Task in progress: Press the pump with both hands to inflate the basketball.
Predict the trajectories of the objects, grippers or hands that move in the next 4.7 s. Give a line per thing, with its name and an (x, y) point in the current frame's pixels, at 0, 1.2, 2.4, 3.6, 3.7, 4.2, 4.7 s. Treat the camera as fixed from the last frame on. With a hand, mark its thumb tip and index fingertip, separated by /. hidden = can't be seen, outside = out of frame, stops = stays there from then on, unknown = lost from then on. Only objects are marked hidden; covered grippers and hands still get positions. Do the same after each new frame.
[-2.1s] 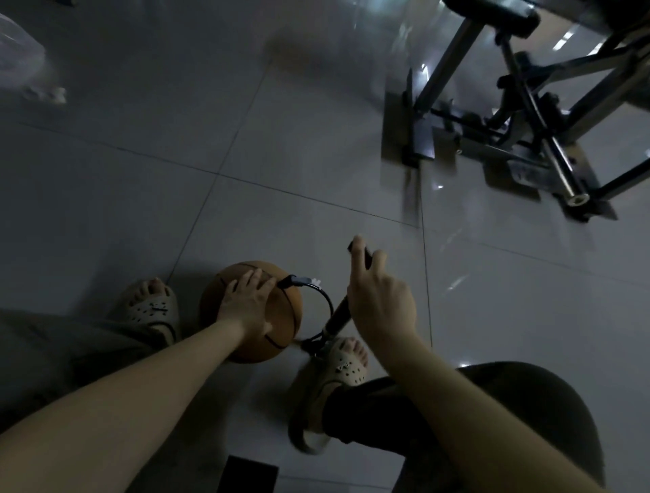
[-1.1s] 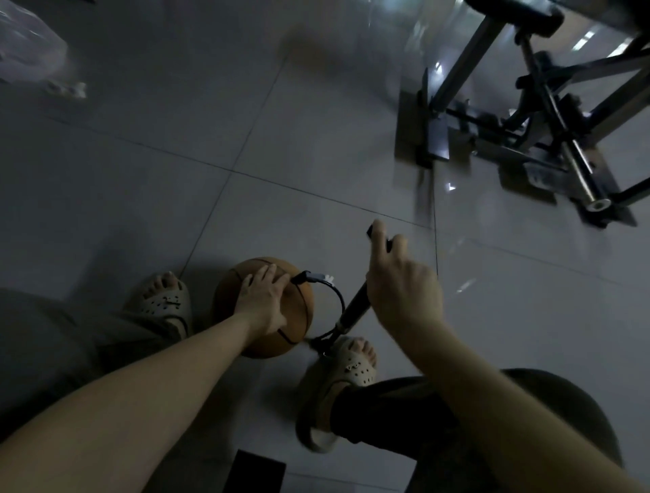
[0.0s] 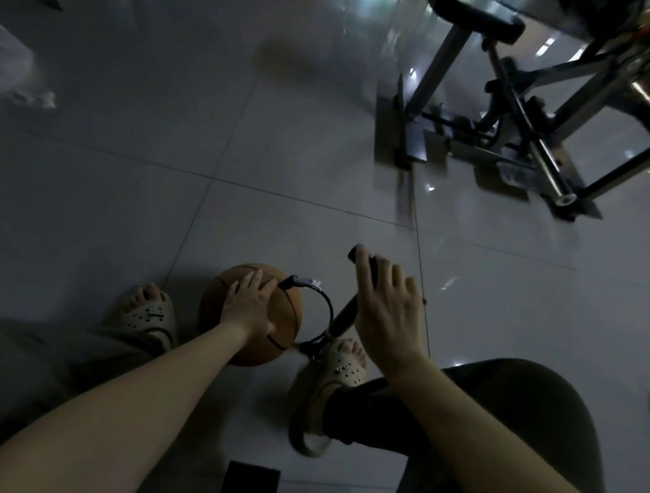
black hand air pump with hose: (345, 316) (339, 310) (339, 311) (345, 300) (331, 313) (316, 333) (355, 299)
left hand: (275, 323)/(273, 277) (279, 320)/(272, 274) (279, 323)/(272, 275) (285, 319)/(278, 273) (285, 318)/(279, 273) (288, 313)/(282, 270) (285, 320)/(277, 275)
right hand: (371, 294)/(369, 246) (355, 275)/(363, 227) (358, 279)/(368, 221) (366, 267)/(376, 212) (350, 277)/(361, 232) (337, 309)/(340, 272) (377, 268)/(392, 214)

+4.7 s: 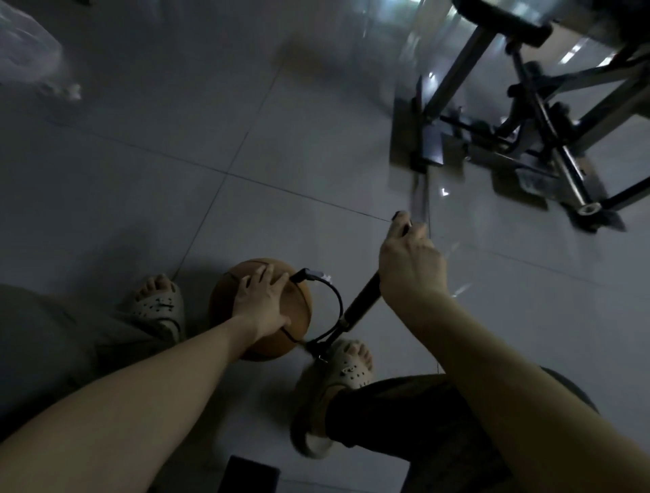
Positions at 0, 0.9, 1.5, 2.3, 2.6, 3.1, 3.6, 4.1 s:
black hand air pump with hose: (365, 299) (332, 332) (340, 323) (362, 305) (338, 326) (328, 334) (365, 297) (332, 325)
right hand: (389, 268)/(407, 213) (347, 317)/(354, 274) (362, 306)/(367, 261) (388, 270)/(394, 222) (355, 300)/(368, 250) (346, 326)/(349, 280) (387, 266)/(399, 210) (353, 305)/(354, 262)

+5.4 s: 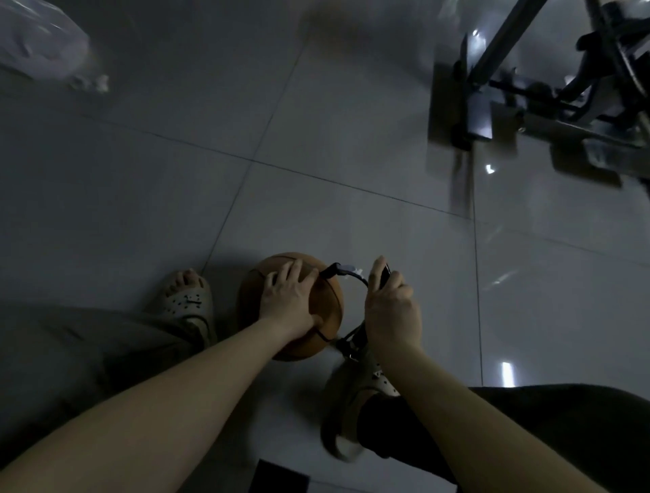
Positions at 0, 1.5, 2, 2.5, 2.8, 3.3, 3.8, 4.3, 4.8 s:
black hand air pump with hose: (360, 336) (358, 343) (382, 326) (355, 341) (357, 350) (372, 338) (357, 345) (366, 356) (371, 357)
left hand: (323, 314)/(316, 265) (318, 317)/(316, 266) (317, 319)/(317, 268) (317, 315)/(317, 267) (320, 315)/(319, 266) (324, 322)/(316, 269) (324, 315)/(311, 262) (321, 323)/(309, 268) (380, 326)/(399, 289)
right hand: (382, 298)/(383, 260) (376, 321)/(380, 276) (406, 285)/(420, 235) (374, 324)/(380, 280) (371, 339)/(382, 284) (397, 297)/(409, 248) (375, 330)/(383, 282) (383, 357)/(377, 294) (394, 358)/(391, 322)

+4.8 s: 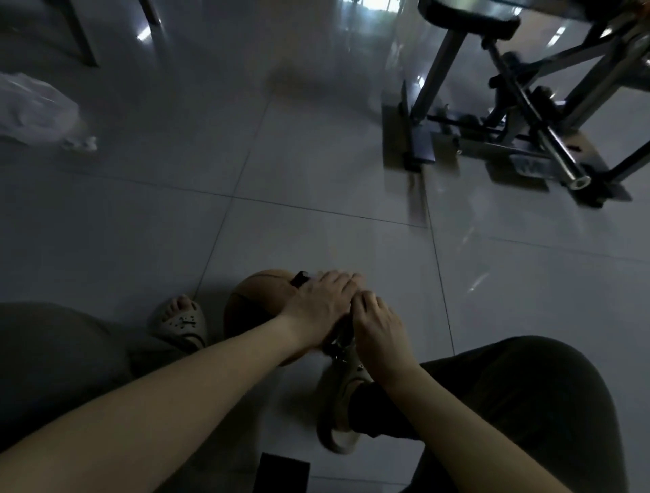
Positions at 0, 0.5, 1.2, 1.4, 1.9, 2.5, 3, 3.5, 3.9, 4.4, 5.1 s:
black hand air pump with hose: (345, 330) (352, 338) (364, 300) (371, 309) (357, 331) (366, 293) (357, 332) (358, 318) (370, 313) (356, 331) (369, 313)
left hand: (350, 304)/(360, 274) (345, 326)/(352, 289) (358, 267)/(362, 260) (368, 289)/(369, 276) (350, 332)/(354, 303) (362, 265)/(363, 261) (349, 325)/(350, 314) (360, 300)/(358, 293) (367, 301)/(362, 299) (347, 324)/(349, 313) (365, 300)/(362, 299)
right hand: (363, 326)/(358, 301) (362, 338)/(368, 315) (392, 283)/(386, 264) (388, 301)/(385, 284) (364, 333)/(370, 319) (391, 275)/(387, 270) (367, 336)/(367, 329) (372, 311)/(369, 300) (387, 313)/(380, 311) (363, 333)/(365, 330) (384, 317)/(380, 309)

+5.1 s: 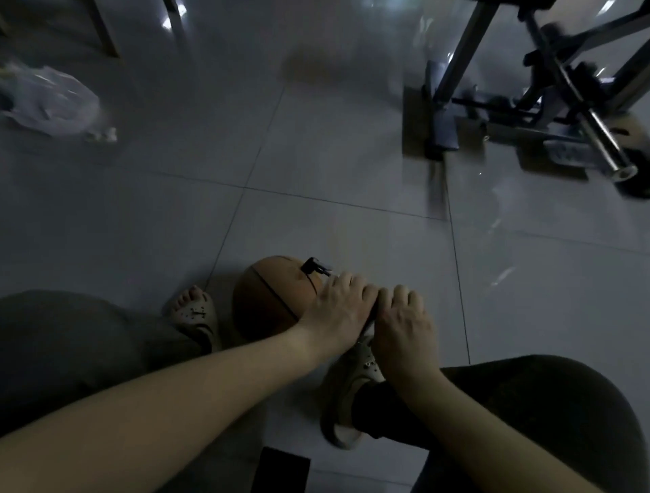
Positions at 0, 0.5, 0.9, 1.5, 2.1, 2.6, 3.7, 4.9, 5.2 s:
black hand air pump with hose: (371, 318) (360, 331) (365, 322) (368, 314) (360, 330) (372, 309) (365, 312) (360, 315) (365, 312)
left hand: (366, 305)/(363, 302) (350, 327)/(353, 317) (358, 305)/(360, 298) (367, 304)/(361, 301) (351, 318)/(353, 306) (370, 279)/(369, 276) (357, 274)/(355, 272) (351, 291)/(353, 280) (363, 288)/(364, 278)
right hand: (386, 323)/(383, 313) (364, 333)/(366, 324) (379, 316)/(378, 310) (384, 319)/(381, 313) (375, 330)/(377, 322) (394, 294)/(400, 290) (386, 291)/(394, 290) (379, 301)/(384, 298) (390, 298)/(385, 293)

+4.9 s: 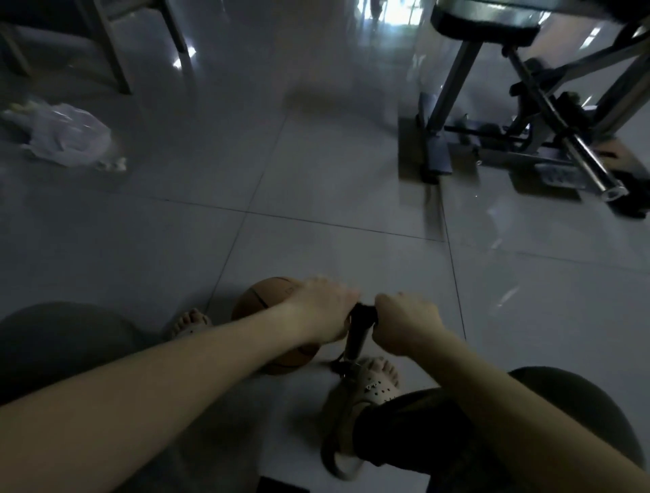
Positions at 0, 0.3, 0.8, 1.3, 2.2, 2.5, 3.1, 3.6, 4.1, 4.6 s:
black hand air pump with hose: (357, 332) (361, 328) (357, 353) (360, 330) (359, 348) (355, 348) (362, 340) (357, 351) (367, 321) (359, 348)
left hand: (348, 309)/(349, 298) (358, 304)/(360, 295) (348, 345)/(353, 325) (353, 306)/(360, 295) (354, 340)/(356, 327) (346, 335)/(354, 324) (355, 322)/(354, 316) (354, 334)/(353, 322) (363, 298)/(362, 295) (351, 330)/(351, 326)
right hand: (376, 318)/(380, 315) (385, 314)/(381, 310) (366, 365)/(371, 351) (377, 316)/(377, 306) (369, 345)/(369, 343) (372, 351)/(373, 347) (376, 342)/(374, 331) (364, 343)/(366, 332) (383, 304)/(384, 305) (365, 355)/(367, 339)

